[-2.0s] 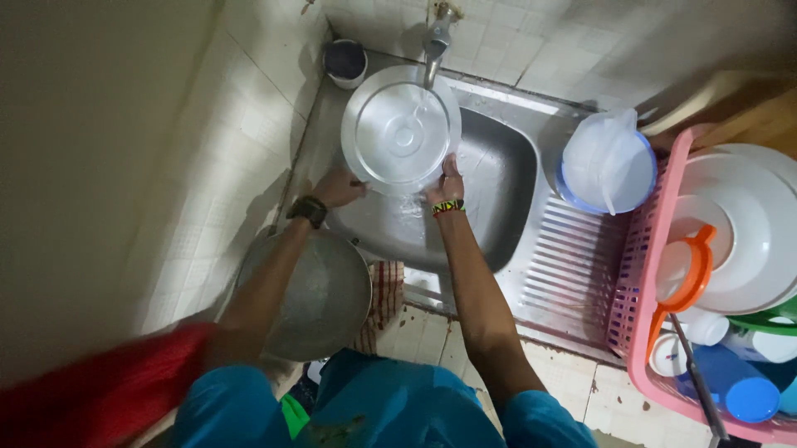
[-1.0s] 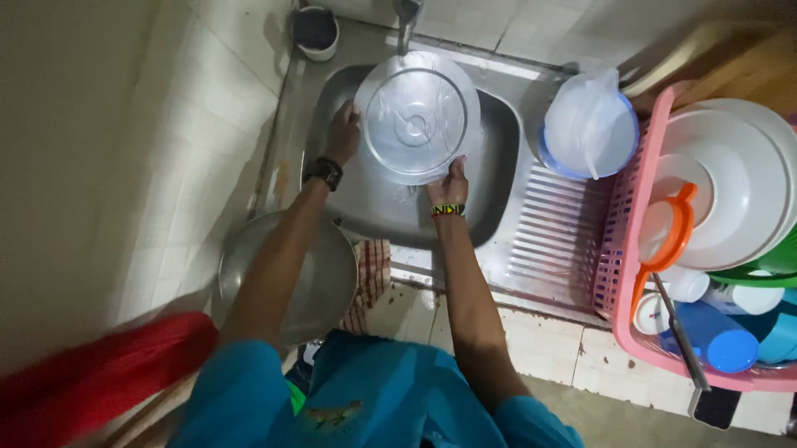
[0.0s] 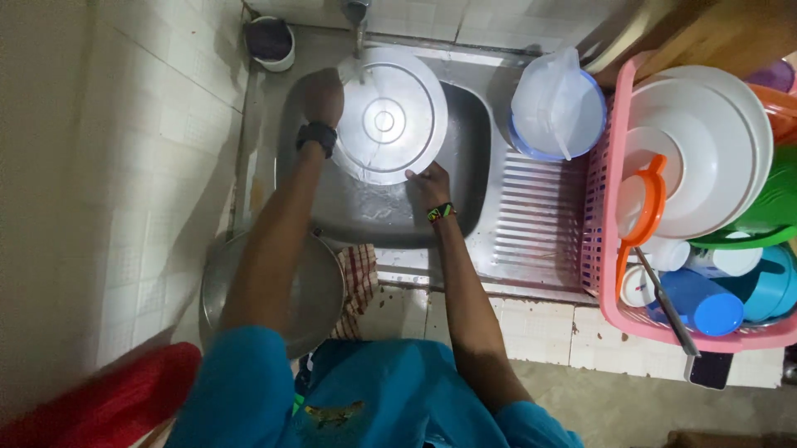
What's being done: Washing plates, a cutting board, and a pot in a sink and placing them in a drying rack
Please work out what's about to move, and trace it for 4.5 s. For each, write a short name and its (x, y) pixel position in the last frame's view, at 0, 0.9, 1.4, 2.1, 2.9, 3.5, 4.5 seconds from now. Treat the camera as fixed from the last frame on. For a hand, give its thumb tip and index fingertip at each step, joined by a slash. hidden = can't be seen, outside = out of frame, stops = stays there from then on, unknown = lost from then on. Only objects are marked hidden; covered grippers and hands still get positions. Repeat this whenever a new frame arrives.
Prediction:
round metal pot lid: (385, 117) (425, 132) (450, 131) (532, 160) (707, 141) (688, 168) (673, 182)
metal pan with burnt bottom: (273, 296) (273, 296) (273, 296) (273, 296) (273, 296) (278, 278) (306, 224)
left hand: (330, 83)/(332, 83) (372, 87)/(375, 73) (390, 90)/(390, 90) (454, 123)/(456, 119) (404, 179)/(406, 167) (274, 217)/(274, 210) (261, 188)/(254, 183)
right hand: (406, 170)/(417, 173) (447, 180)/(453, 183) (491, 191)/(489, 196) (625, 192)/(659, 174) (765, 189)/(786, 177) (703, 230)/(730, 245) (382, 257)/(388, 220)

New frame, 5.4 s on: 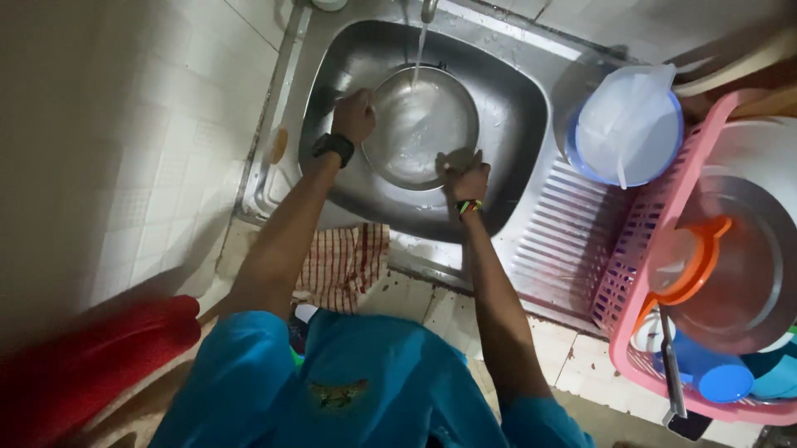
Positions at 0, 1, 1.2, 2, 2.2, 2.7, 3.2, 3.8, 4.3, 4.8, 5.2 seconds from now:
left hand: (370, 105)/(374, 90) (377, 124)/(373, 85) (378, 126)/(372, 86) (373, 116)/(373, 84) (375, 120)/(373, 87) (378, 97)/(374, 81) (383, 105)/(373, 82) (379, 103)/(373, 83) (387, 114)/(390, 87) (386, 116)/(384, 93) (388, 120)/(387, 103)
right hand: (449, 169)/(481, 149) (404, 165)/(412, 117) (394, 161)/(395, 125) (389, 144)/(379, 120) (426, 121)/(437, 104) (392, 180)/(382, 161) (439, 114)/(430, 90) (435, 108)/(428, 80) (407, 183)/(405, 175) (461, 120)/(456, 93) (479, 167)/(501, 155)

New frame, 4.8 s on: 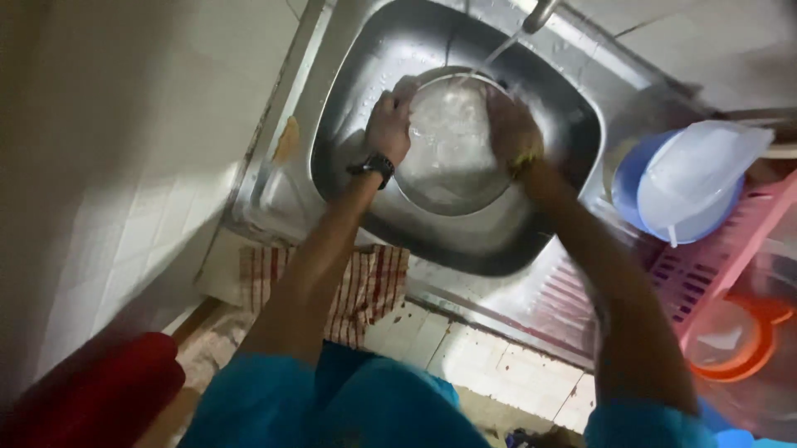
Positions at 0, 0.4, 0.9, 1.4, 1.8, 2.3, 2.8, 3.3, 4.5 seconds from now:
metal pan with burnt bottom: (453, 143) (453, 147) (505, 169) (491, 192) (509, 180) (438, 131) (431, 111) (425, 108) (423, 111)
left hand: (409, 116)/(412, 89) (411, 121)/(412, 100) (444, 162)/(451, 125) (482, 170)/(477, 164) (455, 138)/(457, 120) (403, 123)/(394, 96) (377, 91)/(368, 83) (399, 68)/(384, 56) (379, 90)/(370, 72)
right hand: (486, 129)/(485, 97) (490, 180)/(516, 169) (534, 197)/(566, 170) (474, 245)/(516, 215) (574, 215)/(586, 205) (485, 164)/(506, 144) (429, 162)/(450, 141) (428, 158)/(450, 126) (382, 143)/(382, 125)

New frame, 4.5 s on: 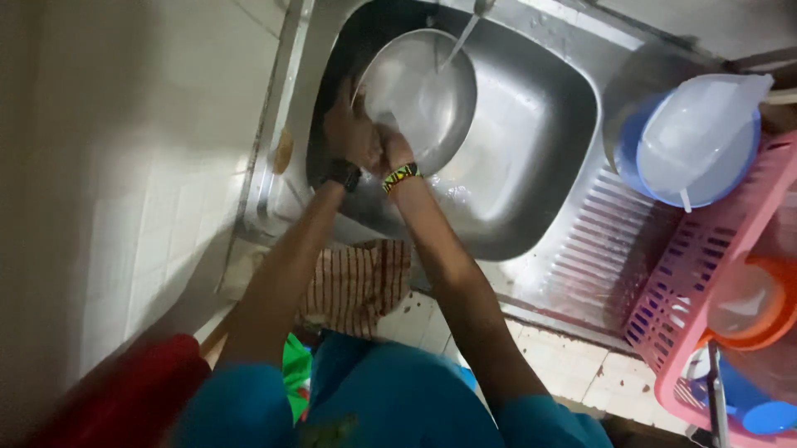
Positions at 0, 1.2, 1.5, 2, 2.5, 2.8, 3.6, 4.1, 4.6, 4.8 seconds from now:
metal pan with burnt bottom: (413, 105) (403, 105) (403, 104) (401, 107) (410, 109) (408, 104) (414, 109) (448, 125) (491, 130) (488, 135)
left hand: (361, 92)/(351, 75) (350, 86)/(342, 70) (346, 85)/(342, 67) (347, 80)/(344, 70) (354, 86)/(350, 82) (352, 86)/(350, 79) (363, 108)/(350, 81) (385, 118)/(384, 126) (402, 102)/(408, 95) (411, 112)/(416, 108)
right hand: (381, 142)/(379, 124) (432, 103)/(427, 77) (442, 103)/(435, 84) (422, 77)/(412, 55) (401, 148)/(404, 154) (390, 109)/(377, 111) (380, 108)/(375, 102) (499, 162)/(507, 157) (521, 213)/(569, 169) (520, 235)/(571, 182)

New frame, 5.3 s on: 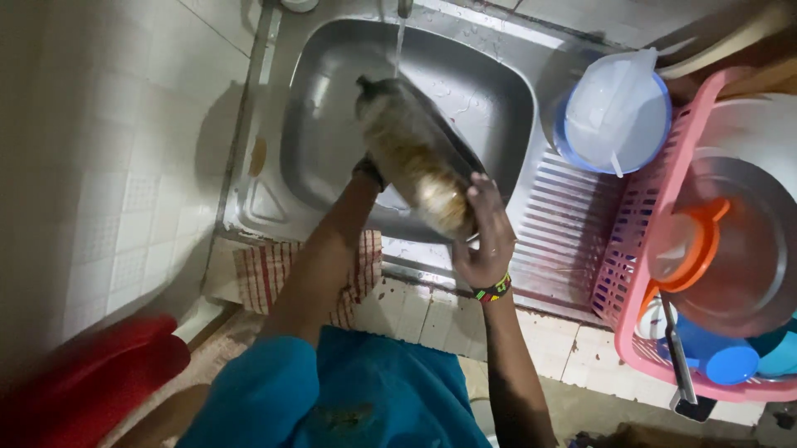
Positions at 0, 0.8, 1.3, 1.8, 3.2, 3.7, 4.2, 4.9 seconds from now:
metal pan with burnt bottom: (421, 158) (405, 115) (394, 92) (383, 81) (422, 101) (431, 131) (390, 109) (380, 135)
left hand: (412, 97)/(414, 123) (367, 60)/(366, 83) (343, 41)/(350, 36) (366, 24)/(328, 30) (352, 55)/(360, 51) (397, 49)/(407, 51) (336, 90)/(335, 68) (323, 129)/(320, 108)
right hand: (459, 222)/(465, 187) (480, 146)/(490, 129) (474, 105)/(449, 89) (453, 31)/(458, 60) (487, 134)/(467, 123) (419, 206)/(446, 216) (428, 198)/(458, 166) (445, 175)/(435, 171)

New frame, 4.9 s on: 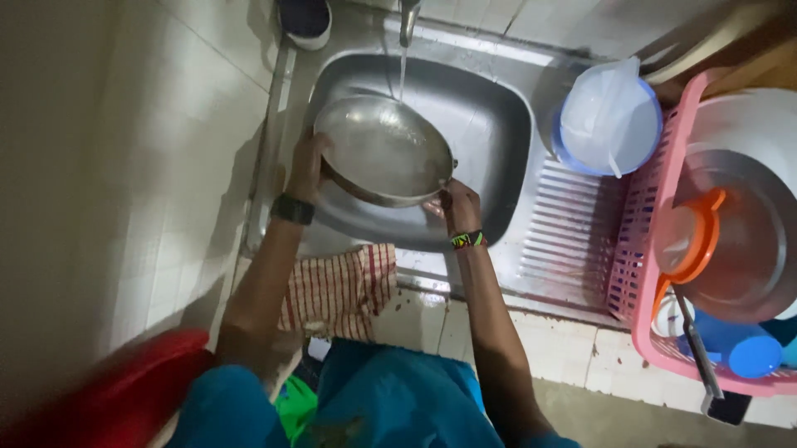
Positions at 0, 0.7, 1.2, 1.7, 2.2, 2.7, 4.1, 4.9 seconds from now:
metal pan with burnt bottom: (384, 149) (382, 118) (400, 123) (419, 138) (423, 195) (479, 215) outside outside
left hand: (332, 146)/(328, 129) (346, 171)/(314, 117) (352, 149)/(331, 134) (363, 129)/(381, 138) (388, 146)/(402, 156) (424, 154)/(428, 153) (415, 206)/(408, 195) (423, 226)/(417, 216)
right hand: (447, 182)/(438, 180) (424, 134)/(424, 120) (463, 143)/(471, 126) (463, 159)/(464, 135) (500, 231)/(486, 199) (560, 232)/(575, 213) outside outside

